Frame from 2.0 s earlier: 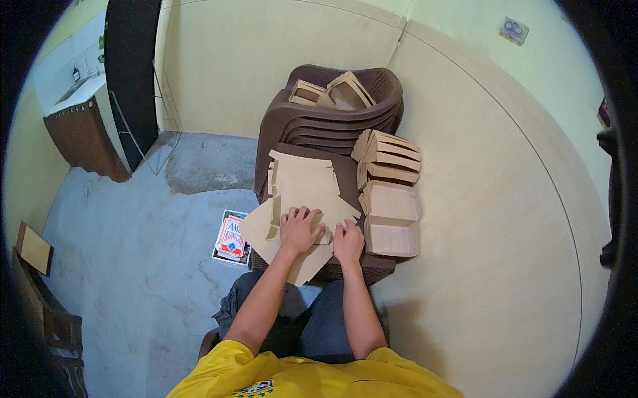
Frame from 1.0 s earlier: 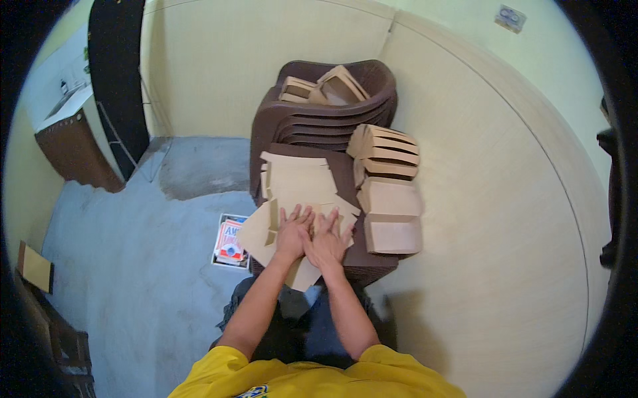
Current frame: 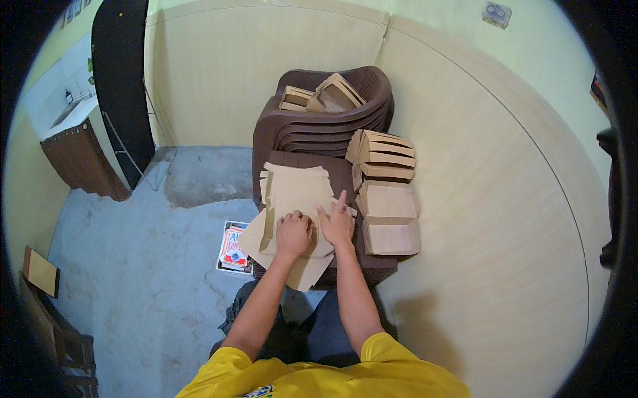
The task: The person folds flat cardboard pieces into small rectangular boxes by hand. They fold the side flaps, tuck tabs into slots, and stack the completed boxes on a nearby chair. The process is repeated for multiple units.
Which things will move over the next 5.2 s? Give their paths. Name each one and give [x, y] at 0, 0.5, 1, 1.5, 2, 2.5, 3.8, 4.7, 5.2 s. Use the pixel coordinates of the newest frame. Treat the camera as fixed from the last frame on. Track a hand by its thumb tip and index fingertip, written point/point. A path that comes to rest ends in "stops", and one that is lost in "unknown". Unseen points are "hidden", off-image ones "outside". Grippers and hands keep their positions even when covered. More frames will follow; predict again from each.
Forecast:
brown cardboard box blank: [296, 211] [297, 217] [297, 217] [297, 218] [297, 220] [296, 220] [295, 227] [296, 228] [268, 221]
left hand: [311, 229]/[309, 217] [317, 229]/[310, 219] [330, 238]/[312, 210] [327, 235]/[314, 207] [315, 232]/[314, 215] [321, 235]/[315, 215] [317, 219]/[316, 203] [318, 222]/[315, 204] [312, 203]/[303, 207]
right hand: [320, 208]/[342, 195] [335, 210]/[337, 205] [326, 205]/[332, 209] [322, 209]/[320, 207] [302, 232]/[331, 217] [310, 208]/[334, 206] [317, 216]/[326, 199] [308, 216]/[326, 206] [337, 217]/[347, 205]

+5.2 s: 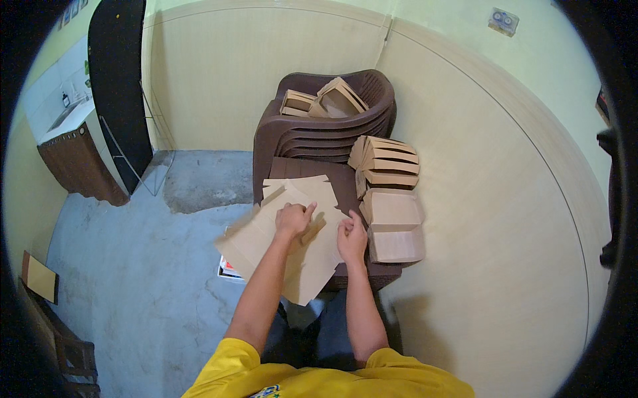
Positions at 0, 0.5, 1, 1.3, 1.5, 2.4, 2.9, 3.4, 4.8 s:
brown cardboard box blank: [271, 229] [267, 234] [270, 229] [270, 229] [269, 230] [272, 227] [272, 228] [270, 228] [302, 223]
left hand: [316, 210]/[306, 214] [314, 246]/[311, 234] [319, 242]/[318, 232] [319, 242]/[318, 233] [314, 238]/[315, 227] [316, 237]/[315, 225] [311, 230]/[305, 215] [294, 214]/[282, 193] [317, 257]/[314, 254]
right hand: [341, 224]/[351, 211] [334, 251]/[334, 237] [328, 250]/[331, 239] [325, 245]/[333, 232] [327, 244]/[335, 231] [321, 206]/[319, 192] [313, 224]/[319, 211] [324, 232]/[323, 212] [324, 255]/[328, 249]

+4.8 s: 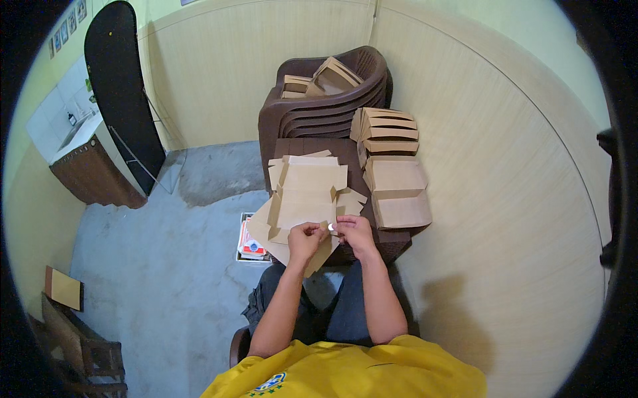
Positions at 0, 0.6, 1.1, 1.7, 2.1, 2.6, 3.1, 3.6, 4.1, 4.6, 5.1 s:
brown cardboard box blank: [307, 197] [307, 199] [309, 200] [305, 201] [300, 203] [300, 204] [300, 196] [284, 223] [279, 241] [281, 243] [283, 245]
left hand: [324, 228]/[321, 226] [327, 238]/[325, 235] [328, 242]/[329, 242] [326, 242]/[326, 236] [326, 242]/[326, 238] [306, 238]/[302, 231] [326, 219]/[327, 198] [336, 217]/[329, 216] [331, 219]/[325, 223] [323, 231]/[323, 231] [322, 231]/[323, 232]
right hand: [331, 226]/[335, 220] [331, 233]/[335, 225] [331, 237]/[335, 230] [331, 241]/[331, 238] [328, 246]/[328, 237] [344, 223]/[349, 211] [346, 222]/[350, 214] [335, 229]/[335, 221] [329, 236]/[340, 214] [331, 232]/[339, 228] [330, 232]/[338, 227]

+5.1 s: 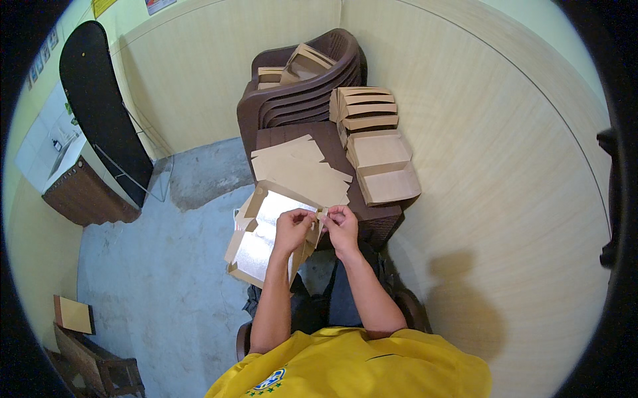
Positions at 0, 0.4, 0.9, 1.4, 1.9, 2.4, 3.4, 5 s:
brown cardboard box blank: [274, 235] [275, 243] [281, 248] [283, 236] [285, 231] [280, 208] [284, 222] [291, 221]
left hand: [312, 215]/[313, 217] [311, 216]/[312, 215] [315, 217]/[316, 210] [302, 200]/[296, 188] [321, 234]/[317, 210] [307, 219]/[305, 215] [313, 221]/[312, 208] [314, 221]/[314, 213]
right hand: [320, 216]/[327, 210] [317, 219]/[324, 215] [315, 213]/[317, 210] [306, 235]/[312, 220] [321, 217]/[320, 218] [321, 218]/[323, 211] [323, 216]/[323, 211] [321, 223]/[326, 210]

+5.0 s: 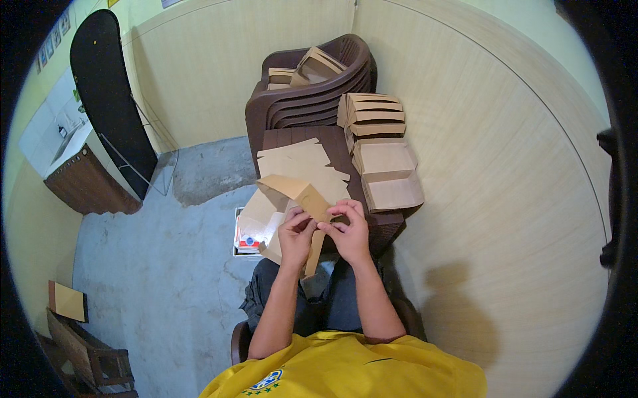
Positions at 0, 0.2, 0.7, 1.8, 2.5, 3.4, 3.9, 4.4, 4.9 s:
brown cardboard box blank: [294, 219] [293, 215] [298, 215] [300, 209] [275, 223] [286, 235] [287, 235] [284, 229] [286, 217]
left hand: [317, 220]/[317, 212] [322, 224]/[323, 209] [325, 238]/[327, 210] [283, 227]/[275, 217] [301, 211]/[301, 211] [288, 216]/[298, 208] [276, 212]/[290, 201] [279, 210]/[289, 200] [310, 201]/[310, 197]
right hand: [323, 223]/[329, 211] [326, 221]/[333, 201] [325, 222]/[338, 200] [345, 229]/[343, 208] [316, 226]/[322, 219] [327, 218]/[326, 200] [325, 213]/[327, 200] [320, 210]/[324, 202] [321, 205]/[321, 197]

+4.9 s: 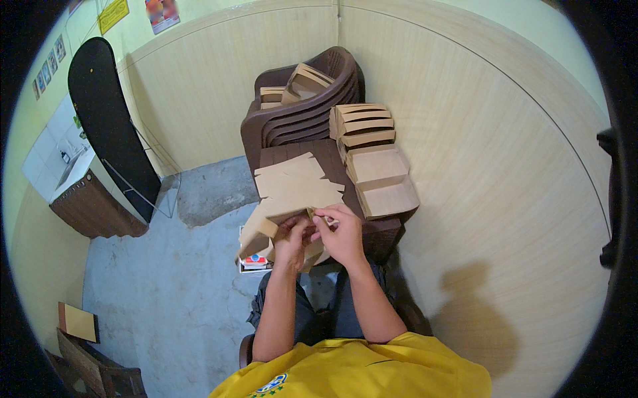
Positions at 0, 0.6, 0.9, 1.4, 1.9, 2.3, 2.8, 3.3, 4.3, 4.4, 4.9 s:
brown cardboard box blank: [284, 234] [286, 219] [285, 224] [320, 223] [319, 229] [308, 196] [308, 207] [322, 210] [292, 242] [293, 243] [298, 250]
left hand: [306, 217]/[307, 213] [304, 206]/[305, 199] [304, 211]/[305, 205] [329, 238]/[333, 224] [327, 220]/[318, 200] [328, 234]/[335, 221] [323, 226]/[325, 220] [318, 223]/[316, 215] [324, 228]/[322, 227] stops
right hand: [316, 219]/[316, 212] [307, 213]/[306, 200] [314, 220]/[315, 206] [330, 217]/[329, 194] [332, 221]/[331, 207] [334, 211]/[342, 201] [343, 210]/[339, 206] [334, 230]/[328, 216] [333, 224]/[336, 210] [332, 225]/[337, 211] [331, 228]/[336, 221]

